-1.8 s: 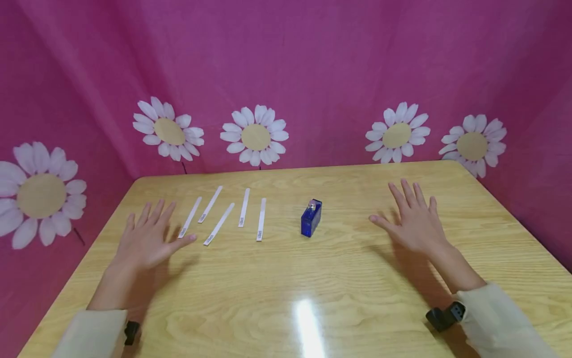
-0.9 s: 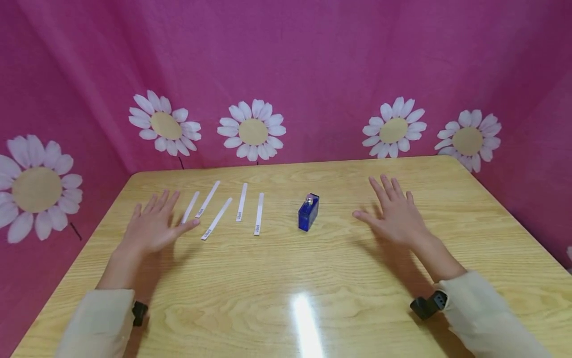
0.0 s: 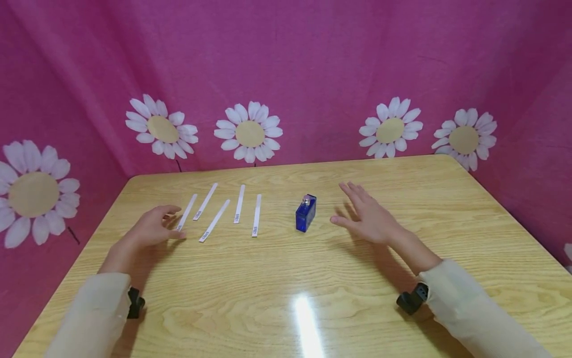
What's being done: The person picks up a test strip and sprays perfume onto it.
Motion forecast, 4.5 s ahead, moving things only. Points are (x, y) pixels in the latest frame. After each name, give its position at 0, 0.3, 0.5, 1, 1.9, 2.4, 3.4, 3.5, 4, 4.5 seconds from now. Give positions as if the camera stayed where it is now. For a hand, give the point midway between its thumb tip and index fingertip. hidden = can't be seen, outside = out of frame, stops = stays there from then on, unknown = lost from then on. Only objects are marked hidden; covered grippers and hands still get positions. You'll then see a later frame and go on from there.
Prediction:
blue perfume bottle: (306, 214) (306, 214) (306, 214) (306, 214) (306, 214) (306, 213) (312, 210) (314, 207) (320, 202) (318, 200)
white paper test strip: (187, 213) (187, 213) (187, 213) (186, 213) (183, 213) (183, 211) (184, 208) (185, 205) (199, 196) (219, 194)
left hand: (193, 220) (193, 222) (193, 222) (187, 224) (179, 222) (181, 222) (187, 216) (189, 214) (203, 206) (220, 204)
right hand: (337, 199) (330, 201) (326, 204) (318, 207) (307, 208) (307, 208) (308, 201) (311, 197) (315, 187) (309, 187)

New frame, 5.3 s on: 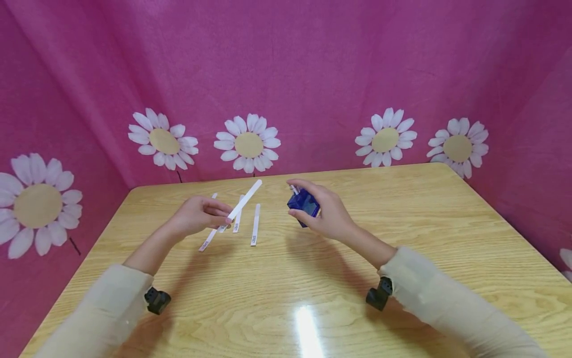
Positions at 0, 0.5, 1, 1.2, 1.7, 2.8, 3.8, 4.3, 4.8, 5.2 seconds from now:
blue perfume bottle: (304, 207) (298, 206) (299, 205) (299, 205) (300, 207) (333, 211) (366, 216) (373, 218) stops
white paper test strip: (240, 206) (249, 208) (253, 210) (253, 210) (254, 211) (225, 212) (186, 216) (182, 221) (180, 225) (184, 221)
left hand: (238, 215) (246, 217) (249, 219) (250, 220) (250, 220) (226, 221) (190, 227) (186, 228) (185, 227) (197, 222)
right hand: (292, 196) (287, 196) (287, 195) (287, 195) (288, 198) (321, 200) (355, 203) (361, 206) stops

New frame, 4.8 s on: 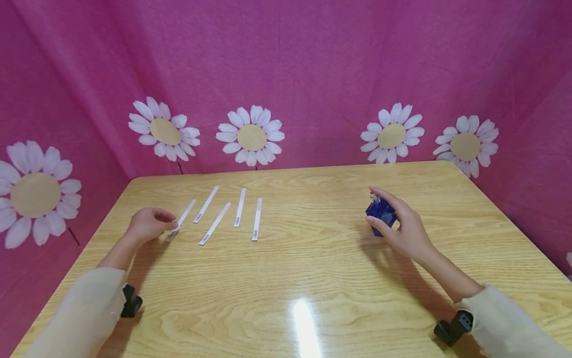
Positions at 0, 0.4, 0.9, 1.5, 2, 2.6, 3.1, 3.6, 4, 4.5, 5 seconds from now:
blue perfume bottle: (381, 216) (380, 217) (377, 217) (377, 216) (380, 218) (379, 218) (376, 219) (375, 219) (373, 219) (366, 214) (357, 211)
white paper test strip: (206, 204) (206, 204) (206, 204) (207, 203) (208, 203) (214, 204) (223, 204) (234, 206) (239, 208) (244, 210) (250, 213)
left hand: (185, 221) (198, 216) (208, 214) (209, 214) (212, 211) (217, 209) (228, 210) (239, 213) (244, 216) (247, 218) (253, 220)
right hand: (370, 203) (369, 204) (366, 205) (366, 205) (368, 206) (368, 206) (365, 207) (364, 208) (362, 208) (356, 201) (348, 198)

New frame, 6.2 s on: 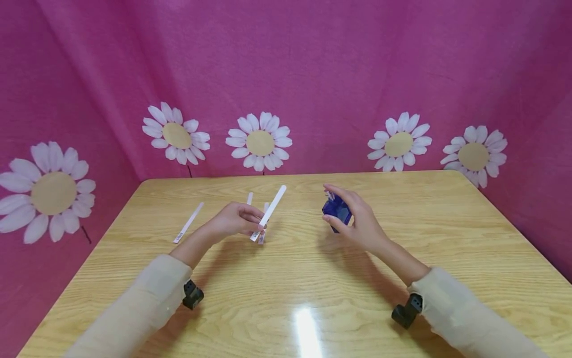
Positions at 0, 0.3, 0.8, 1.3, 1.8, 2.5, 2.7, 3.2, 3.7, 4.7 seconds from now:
blue perfume bottle: (337, 212) (331, 210) (317, 208) (315, 208) (314, 212) (347, 213) (357, 213) (373, 214) stops
white paper test strip: (268, 213) (269, 213) (275, 216) (276, 217) (274, 217) (231, 208) (224, 205) (216, 202) (215, 204) (214, 207)
left hand: (269, 222) (270, 222) (274, 224) (275, 225) (273, 225) (235, 216) (228, 213) (220, 209) (218, 211) (218, 219)
right hand: (327, 200) (319, 200) (306, 199) (304, 200) (304, 203) (335, 203) (345, 203) (361, 203) stops

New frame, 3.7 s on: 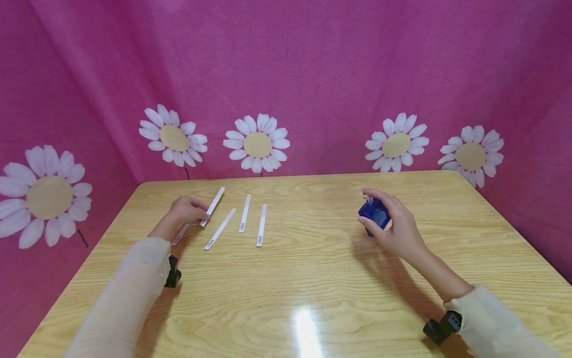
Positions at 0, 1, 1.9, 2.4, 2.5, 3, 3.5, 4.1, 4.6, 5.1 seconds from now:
blue perfume bottle: (374, 215) (373, 217) (380, 219) (383, 220) (383, 221) (383, 222) (381, 223) (373, 220) (363, 217) (349, 217)
white paper test strip: (220, 229) (220, 229) (220, 229) (220, 230) (221, 230) (224, 228) (233, 227) (244, 226) (253, 227) (262, 228)
left hand: (216, 213) (216, 221) (221, 238) (224, 236) (225, 235) (227, 233) (236, 232) (247, 233) (253, 233) (262, 234)
right hand: (362, 204) (361, 206) (367, 208) (370, 210) (371, 210) (371, 211) (369, 211) (361, 210) (353, 207) (338, 206)

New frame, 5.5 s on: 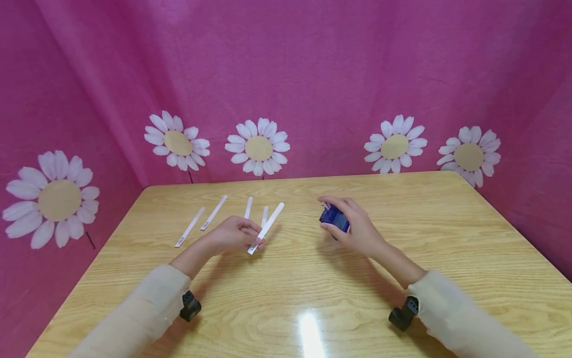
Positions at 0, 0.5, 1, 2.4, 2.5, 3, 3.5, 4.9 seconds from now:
blue perfume bottle: (334, 220) (317, 217) (310, 218) (356, 217) (361, 218) (372, 220) (383, 220) (394, 223)
white paper test strip: (266, 228) (269, 227) (271, 228) (238, 227) (234, 229) (222, 231) (218, 233) hidden
left hand: (267, 235) (270, 234) (271, 234) (241, 234) (238, 235) (230, 237) (223, 235) (247, 222)
right hand: (323, 210) (306, 210) (300, 210) (343, 208) (348, 208) (361, 211) (369, 210) (380, 213)

